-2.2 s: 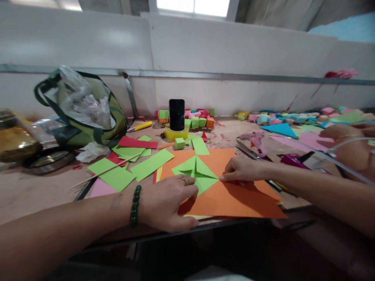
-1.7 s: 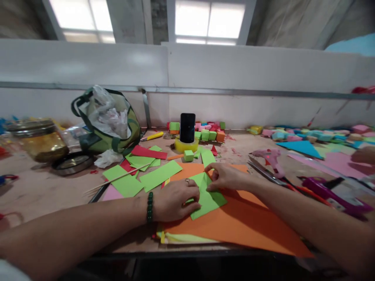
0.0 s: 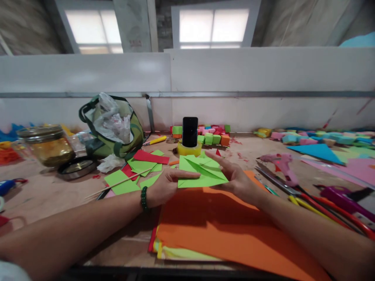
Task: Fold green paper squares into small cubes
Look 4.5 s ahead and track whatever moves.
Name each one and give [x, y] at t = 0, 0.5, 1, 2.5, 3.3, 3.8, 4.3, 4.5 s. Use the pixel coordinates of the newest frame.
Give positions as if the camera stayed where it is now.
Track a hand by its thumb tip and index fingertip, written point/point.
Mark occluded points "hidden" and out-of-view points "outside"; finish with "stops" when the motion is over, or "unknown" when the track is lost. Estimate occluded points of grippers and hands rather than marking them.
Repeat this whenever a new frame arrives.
left hand: [198, 185]/[202, 177] [196, 177]/[196, 182] [196, 174]/[187, 155] [201, 181]/[198, 173] [199, 178]/[198, 175] [196, 174]/[194, 178] stops
right hand: [210, 186]/[201, 157] [209, 176]/[209, 182] [206, 172]/[211, 163] [204, 174]/[203, 172] stops

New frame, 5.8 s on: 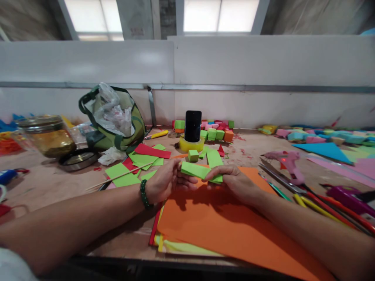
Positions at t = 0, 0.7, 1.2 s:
folded green paper square: [200, 172] [205, 180] [208, 179]
left hand: [183, 159]/[192, 171] [204, 183]/[205, 181] [203, 179]/[207, 185]
right hand: [221, 183]/[207, 181] [203, 190]/[201, 189] [206, 189]/[202, 189]

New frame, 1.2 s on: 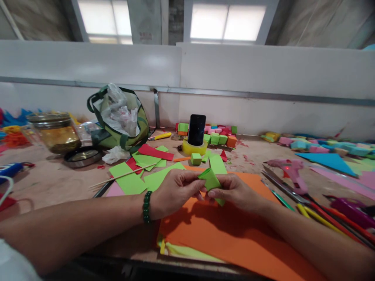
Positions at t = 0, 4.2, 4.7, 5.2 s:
right hand: [209, 194]/[205, 193] [205, 180]/[210, 189] stops

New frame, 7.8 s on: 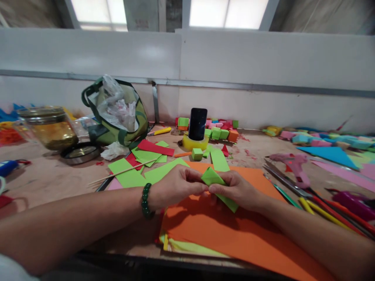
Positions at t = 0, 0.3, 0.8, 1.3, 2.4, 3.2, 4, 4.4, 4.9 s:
folded green paper square: [219, 187] [219, 189] [217, 190] [210, 171] [210, 171] [208, 170] [207, 182] [203, 180] [207, 183]
left hand: [210, 190]/[214, 192] [213, 188]/[212, 195] [211, 186]/[203, 197] [203, 164]/[197, 173] [205, 172]/[203, 176] [206, 174]/[197, 178] [215, 195]/[206, 202] [213, 189]/[207, 195] [216, 194]/[209, 203]
right hand: [208, 188]/[207, 192] [208, 192]/[207, 195] [205, 196]/[210, 201] [213, 174]/[214, 180] [231, 171]/[228, 176] [225, 170]/[224, 162] [225, 178]/[230, 175] [233, 169]/[228, 168] [224, 180]/[232, 178]

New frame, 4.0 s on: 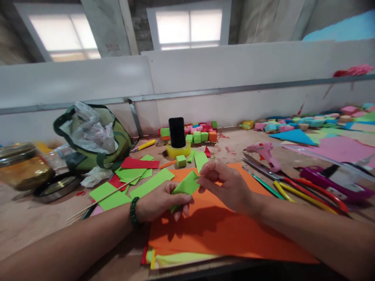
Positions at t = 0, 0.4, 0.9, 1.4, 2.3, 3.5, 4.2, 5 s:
folded green paper square: [185, 188] [182, 186] [185, 188] [182, 195] [187, 200] [181, 198] [189, 191] [192, 191]
left hand: [194, 198]/[188, 207] [190, 194]/[188, 200] [195, 197]/[191, 208] [196, 194]/[195, 206] [198, 206]/[194, 218] [194, 198]/[191, 212] [190, 202]/[185, 177] [185, 203]/[189, 207]
right hand: [199, 181]/[203, 177] [204, 171]/[201, 170] [199, 182]/[205, 179] [198, 184]/[203, 184] [199, 190]/[198, 194] [193, 187]/[199, 197] [197, 185]/[209, 190] [199, 188]/[212, 193]

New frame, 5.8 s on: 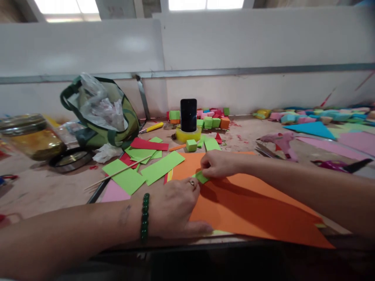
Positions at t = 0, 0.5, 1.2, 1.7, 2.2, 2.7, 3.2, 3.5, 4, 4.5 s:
left hand: [213, 229]/[200, 190] [213, 230]/[198, 193] [212, 229]/[198, 191] [211, 229]/[195, 194] [210, 227]/[189, 202] [208, 228]/[191, 201] [208, 228]/[191, 199] [208, 227]/[191, 200] [207, 229]/[191, 201] [204, 194]/[193, 185]
right hand: [204, 175]/[211, 177] [207, 167]/[219, 169] [200, 172]/[209, 169] [192, 177]/[201, 175] [205, 170]/[214, 167] [216, 178]/[225, 175] [192, 173]/[205, 170] [204, 171]/[216, 167] [208, 176]/[222, 173] [219, 172]/[224, 170]

